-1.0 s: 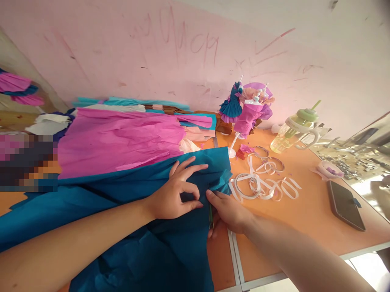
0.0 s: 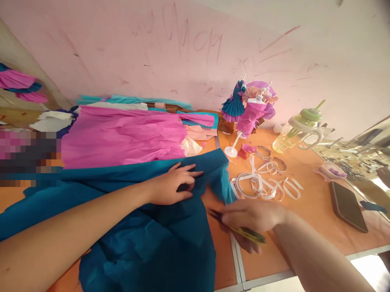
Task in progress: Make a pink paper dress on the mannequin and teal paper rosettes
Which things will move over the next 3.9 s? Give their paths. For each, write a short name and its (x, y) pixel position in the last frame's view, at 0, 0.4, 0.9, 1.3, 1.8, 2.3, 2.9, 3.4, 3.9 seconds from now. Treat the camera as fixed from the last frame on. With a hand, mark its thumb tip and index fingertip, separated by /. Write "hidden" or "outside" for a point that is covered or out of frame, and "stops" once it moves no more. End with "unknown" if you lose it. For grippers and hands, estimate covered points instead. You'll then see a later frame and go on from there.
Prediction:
large teal paper sheet: (143, 217) (135, 218) (137, 220) (139, 225) stops
yellow thread snips: (241, 230) (220, 205) (230, 196) (235, 191) (229, 192) (229, 192) (226, 193) (228, 194) hidden
left hand: (191, 195)/(187, 196) (189, 188)/(197, 179) (190, 228)/(211, 209) (191, 233)/(211, 213) (190, 235)/(212, 212) (190, 236)/(213, 213) (191, 240)/(215, 215) (192, 241)/(216, 216) (192, 244)/(217, 218)
right hand: (220, 219)/(228, 228) (219, 206)/(221, 213) unknown

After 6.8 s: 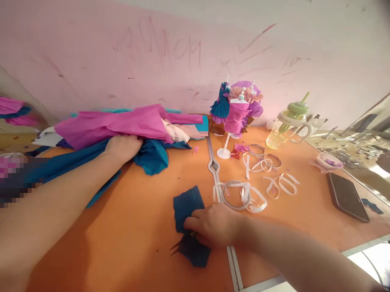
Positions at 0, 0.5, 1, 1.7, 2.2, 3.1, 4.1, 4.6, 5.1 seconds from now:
large teal paper sheet: (101, 158) (104, 153) (106, 151) stops
yellow thread snips: (185, 240) (183, 234) (212, 203) (195, 221) (199, 215) (206, 206) (196, 206) stops
teal paper strip: (190, 221) (190, 216) (215, 198) (181, 206) (174, 206) (176, 226) stops
tape roll with white strips: (238, 195) (238, 195) (258, 182) (252, 176) stops
right hand: (197, 237)/(191, 231) (193, 228)/(188, 222) (222, 202)/(217, 200) (192, 245)/(188, 216) (191, 238)/(181, 231) (209, 198)/(217, 205) (197, 203)/(209, 208) stops

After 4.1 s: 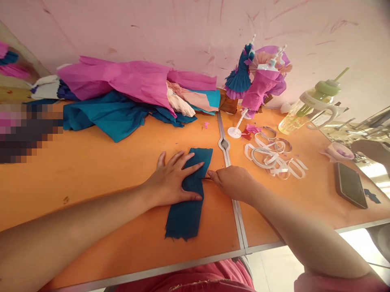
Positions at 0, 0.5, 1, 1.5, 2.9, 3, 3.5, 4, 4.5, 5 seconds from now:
yellow thread snips: (208, 178) (208, 179) (207, 179) hidden hidden hidden hidden (211, 178) (213, 180) (214, 184)
teal paper strip: (189, 196) (189, 196) (189, 196) (189, 196) (189, 196) (189, 196) (189, 196) (185, 206) (193, 208) (193, 208)
small teal paper square: hidden hidden hidden hidden hidden hidden hidden (199, 157) (197, 154) (182, 135)
left hand: (200, 196)/(203, 164) (200, 198)/(203, 163) (201, 198)/(203, 162) (200, 199)/(204, 163) (201, 198)/(204, 161) (201, 198)/(204, 161) (201, 198)/(203, 161) (200, 195)/(199, 159) (190, 167)/(194, 159) (192, 174)/(191, 171)
right hand: (211, 175)/(220, 182) (212, 174)/(221, 184) (213, 174)/(222, 183) (203, 177)/(212, 179) (198, 177)/(210, 179) (198, 177)/(210, 180) (196, 177)/(206, 177) (207, 178)/(220, 178) (210, 191)/(216, 178) (212, 186)/(209, 176)

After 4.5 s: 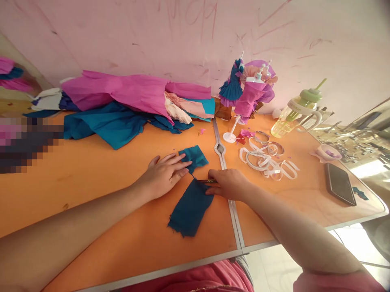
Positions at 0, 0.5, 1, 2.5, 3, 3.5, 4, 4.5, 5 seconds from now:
yellow thread snips: (207, 181) (208, 184) (197, 209) (214, 171) (215, 170) (225, 166) (223, 163) stops
teal paper strip: (191, 208) (191, 208) (186, 216) (194, 170) (195, 165) (195, 169) (196, 172) (193, 165) (196, 167)
small teal paper square: (194, 158) (178, 142) stops
left hand: (186, 171)/(191, 163) (189, 177)/(188, 175) (191, 179)/(187, 174) (192, 183)/(190, 172) (191, 184)/(191, 176) (190, 189)/(196, 183) (194, 192)/(194, 189) (189, 186)/(192, 186) (187, 183)/(191, 182)
right hand: (206, 193)/(212, 181) (208, 189)/(205, 179) (205, 204)/(190, 201) (210, 176)/(209, 168) (213, 177)/(212, 171) (221, 174)/(232, 171) (213, 182)/(214, 180) (205, 183)/(201, 182) (204, 181)/(201, 183)

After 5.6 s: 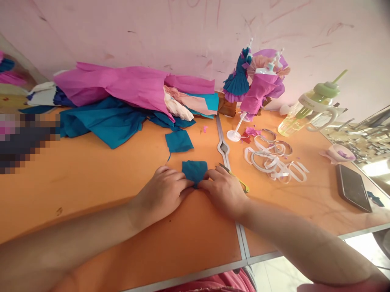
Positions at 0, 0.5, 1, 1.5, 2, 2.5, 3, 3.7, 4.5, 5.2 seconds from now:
teal paper strip: (194, 172) (195, 175) (195, 180) (198, 183) (196, 187) (202, 165) (194, 173) (192, 176) hidden hidden
left hand: (190, 186)/(193, 186) (189, 185)/(192, 188) (189, 185)/(192, 187) (190, 184)/(191, 186) (193, 186)/(193, 189) (195, 179)/(192, 170) (197, 182)/(194, 181) (198, 184)/(193, 159) (190, 189)/(194, 192) (191, 194)/(194, 196)
right hand: (207, 186)/(203, 190) (208, 184)/(205, 188) (206, 184)/(203, 184) (204, 184)/(203, 183) (200, 186)/(201, 189) (216, 169)/(214, 170) (208, 175)/(207, 175) (206, 178)/(204, 178) (201, 190)/(198, 189) (201, 194)/(201, 195)

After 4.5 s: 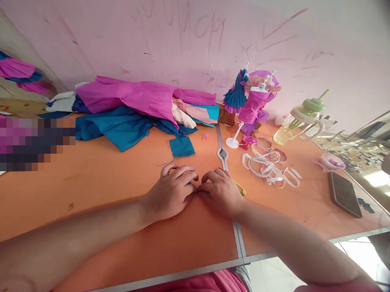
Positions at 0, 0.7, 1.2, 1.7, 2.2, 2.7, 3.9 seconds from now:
teal paper strip: hidden hidden (204, 193) (201, 190) (204, 196) hidden (202, 213)
right hand: (201, 190)/(198, 190) (201, 194)/(201, 195) (248, 151)/(247, 152) (255, 145)/(256, 144) (262, 148)/(262, 144) (279, 145)/(277, 142) (249, 156)/(241, 149)

